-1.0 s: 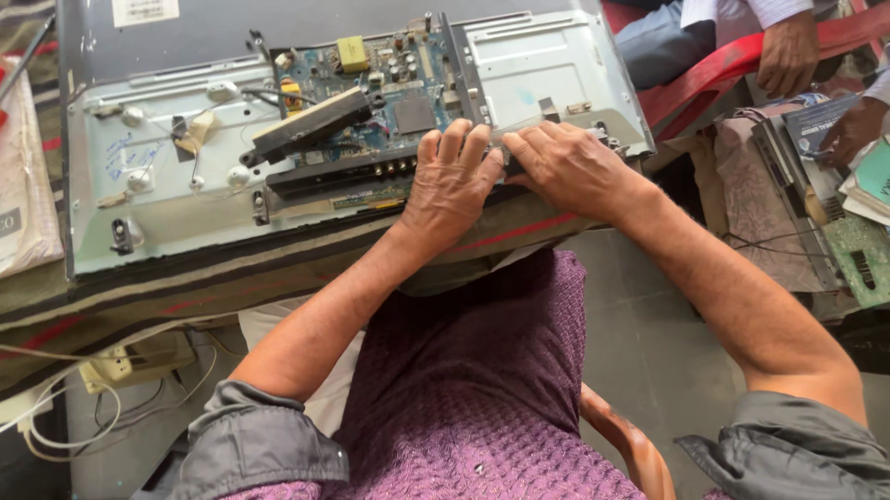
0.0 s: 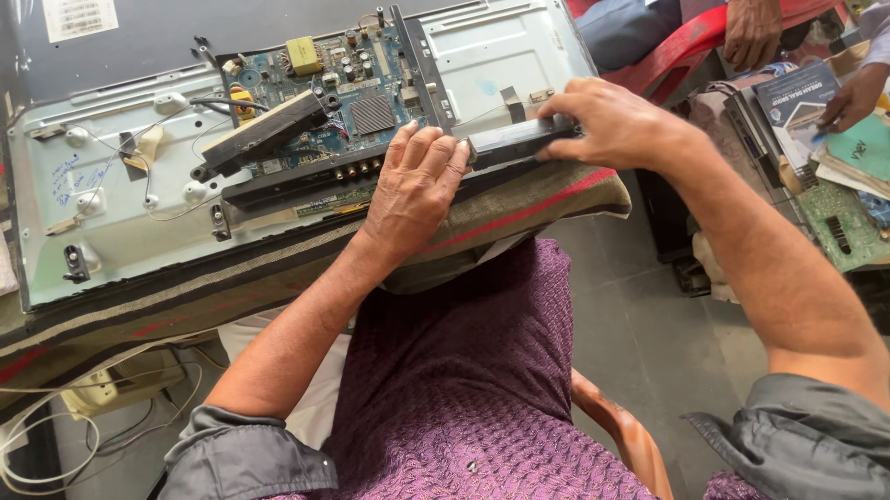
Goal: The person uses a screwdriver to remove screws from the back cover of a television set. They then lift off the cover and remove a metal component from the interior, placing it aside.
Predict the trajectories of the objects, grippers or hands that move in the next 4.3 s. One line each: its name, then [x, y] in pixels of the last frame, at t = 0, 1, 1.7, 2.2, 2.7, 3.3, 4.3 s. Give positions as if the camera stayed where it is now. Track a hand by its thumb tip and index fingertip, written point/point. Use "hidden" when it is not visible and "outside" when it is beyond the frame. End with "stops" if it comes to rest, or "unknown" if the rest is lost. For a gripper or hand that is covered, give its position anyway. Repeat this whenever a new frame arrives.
black rectangular TV speaker: [517, 140] [517, 70] [354, 122] [341, 176] [210, 233] [141, 292] outside
black rectangular TV speaker: [264, 133] [264, 133] [259, 129] [251, 118] [161, 198] [124, 262] outside
left hand: [456, 171]/[462, 142] [443, 111]/[443, 82] [267, 152]/[234, 122] [236, 146]/[228, 114] [108, 243]/[146, 201] [111, 325]/outside outside
right hand: [543, 157]/[542, 115] [542, 76]/[549, 32] [395, 130]/[395, 93] [370, 181]/[359, 143] [240, 227]/[226, 185] [172, 262]/[150, 189] [48, 292]/[39, 269]

